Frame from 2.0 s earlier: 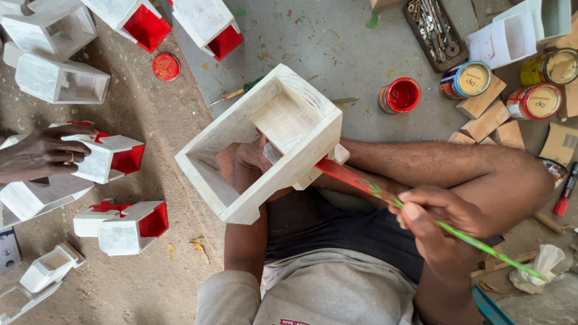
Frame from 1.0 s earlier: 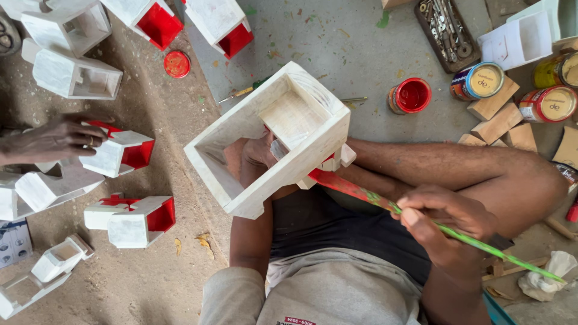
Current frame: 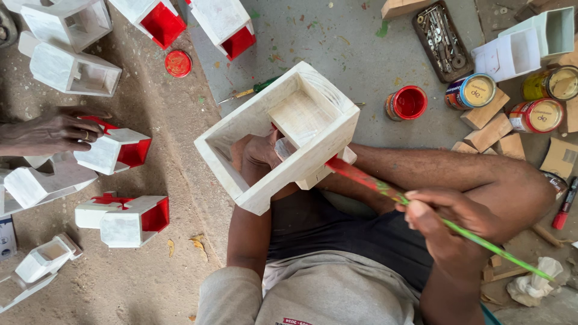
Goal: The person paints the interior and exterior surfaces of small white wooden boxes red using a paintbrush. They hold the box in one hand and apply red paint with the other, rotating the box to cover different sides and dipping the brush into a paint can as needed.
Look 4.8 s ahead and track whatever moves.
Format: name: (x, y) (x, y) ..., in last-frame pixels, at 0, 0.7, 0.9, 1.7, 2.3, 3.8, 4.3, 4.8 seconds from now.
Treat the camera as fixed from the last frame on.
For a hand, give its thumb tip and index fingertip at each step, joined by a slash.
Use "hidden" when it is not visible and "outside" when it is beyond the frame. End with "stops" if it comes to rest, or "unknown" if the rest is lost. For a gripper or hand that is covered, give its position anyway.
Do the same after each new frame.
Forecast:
white wooden toy truck body: hidden hidden hidden hidden hidden hidden (380, 74) (413, 94)
green-handled paintbrush: (433, 218) (437, 221) (441, 217) (441, 220) (425, 223) (500, 169) outside outside
right hand: (420, 208)/(419, 197) (423, 214)/(422, 204) (435, 210)/(434, 200) (432, 209)/(433, 200) (407, 209)/(405, 199) (493, 218)/(485, 189) (393, 206)/(512, 171) (452, 157)/outside

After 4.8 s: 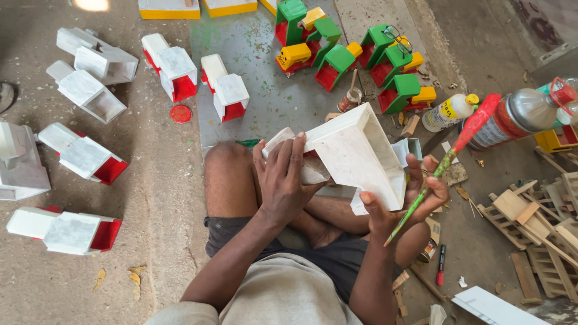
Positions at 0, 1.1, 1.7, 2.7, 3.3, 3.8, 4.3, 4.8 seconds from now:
white wooden toy truck body: (341, 158) (343, 153) (338, 157) (278, 132) (274, 137) (271, 137) (272, 133) (275, 133)
green-handled paintbrush: (443, 167) (437, 142) (432, 140) (394, 218) (351, 206) (349, 212) (357, 213) (365, 214)
left hand: (327, 180)/(300, 134) (281, 184)/(280, 145) (293, 189)/(284, 143) (238, 167)/(223, 129) (236, 174)/(212, 134) (235, 175)/(209, 135) (236, 171)/(208, 131) (238, 170)/(210, 129)
right hand: (364, 197)/(425, 181) (394, 170)/(434, 154) (388, 178)/(427, 159) (403, 226)/(402, 219) (346, 202)/(348, 195) (345, 209)/(346, 202) (358, 211)/(354, 208) (367, 208)/(363, 207)

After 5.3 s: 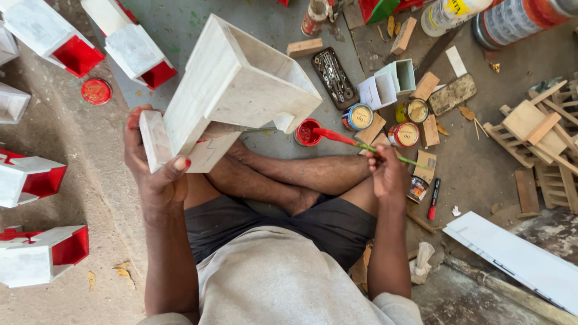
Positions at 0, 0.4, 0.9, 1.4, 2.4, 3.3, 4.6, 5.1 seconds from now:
white wooden toy truck body: (224, 95) (243, 99) (255, 104) stops
green-handled paintbrush: (368, 148) (376, 184) (330, 208) (318, 213) (313, 213) (316, 218) (310, 215) (323, 221)
left hand: (185, 160)/(145, 105) (210, 162)/(171, 109) (226, 168)/(175, 111) (224, 173)/(172, 114) (210, 176)/(167, 116) (213, 177)/(169, 117) (214, 178)/(172, 115) (214, 172)/(173, 114)
right hand: (381, 146)/(376, 146) (398, 194)/(392, 184) (343, 221)/(343, 209) (325, 215)/(324, 205) (310, 207)/(308, 197) (311, 215)/(310, 203) (300, 208)/(297, 195) (332, 227)/(333, 217)

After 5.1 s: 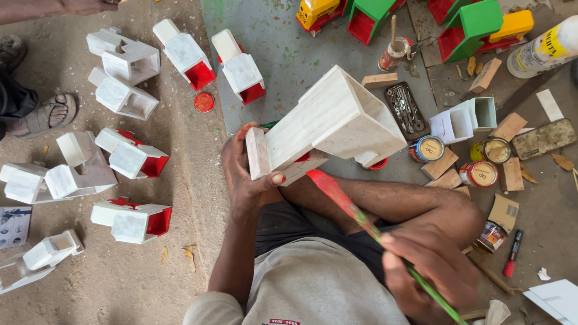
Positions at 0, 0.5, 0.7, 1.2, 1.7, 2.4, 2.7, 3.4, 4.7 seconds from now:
white wooden toy truck body: (325, 125) (295, 127) (294, 128) (296, 130) (297, 130) (297, 130) (297, 129) (321, 127) (323, 132)
green-handled paintbrush: (381, 240) (423, 196) (406, 185) (395, 185) (420, 187) (429, 190) (439, 192) (424, 247) (370, 237)
left hand: (282, 178)/(256, 125) (255, 184)/(225, 132) (255, 184)/(223, 132) (258, 184)/(227, 134) (258, 183)/(227, 133) (258, 184)/(227, 134) (257, 183)/(229, 133) (289, 178)/(252, 130) (298, 188)/(255, 133)
right hand: (390, 248)/(393, 237) (420, 195)/(424, 189) (400, 181)/(403, 176) (387, 176)/(389, 172) (418, 181)/(415, 180) (431, 185)/(426, 184) (444, 188)/(439, 187) (435, 261)/(437, 247) (365, 225)/(370, 217)

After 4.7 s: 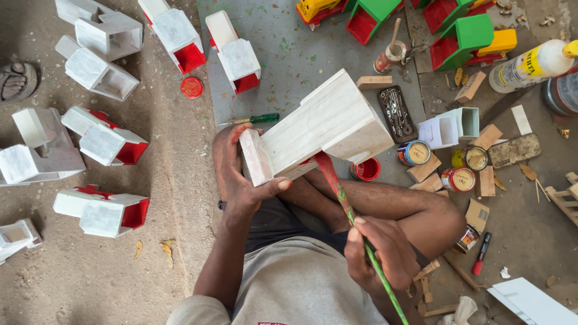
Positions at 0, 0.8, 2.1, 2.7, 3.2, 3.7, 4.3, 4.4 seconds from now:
white wooden toy truck body: (318, 129) (316, 131) (316, 132) (316, 134) (314, 135) (311, 139) stops
green-handled paintbrush: (361, 237) (363, 239) (367, 238) (369, 237) (367, 236) (383, 238) (382, 235) (378, 234)
right hand: (357, 225)/(363, 218) (359, 229)/(364, 222) (361, 234)/(369, 223) (357, 223)/(362, 211) (353, 220)/(357, 207) (365, 222)/(365, 209) (364, 216)/(365, 204) (361, 216)/(362, 204)

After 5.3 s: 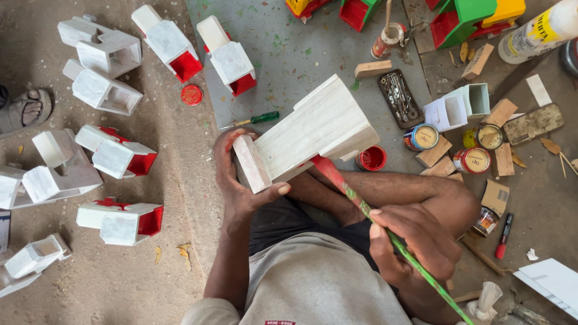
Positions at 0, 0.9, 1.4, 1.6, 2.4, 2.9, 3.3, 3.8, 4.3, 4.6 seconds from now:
green-handled paintbrush: (388, 235) (385, 236) (385, 232) (382, 236) (371, 229) (391, 239) (391, 237) (385, 236) (387, 235) (379, 233)
right hand: (375, 219)/(378, 209) (378, 226)/(381, 217) (377, 229)/(379, 219) (378, 227)/(381, 219) (366, 225)/(367, 217) (387, 230)/(385, 220) (390, 232)/(390, 221) (385, 229)/(387, 222) (385, 232)/(387, 223) (379, 232)/(381, 221)

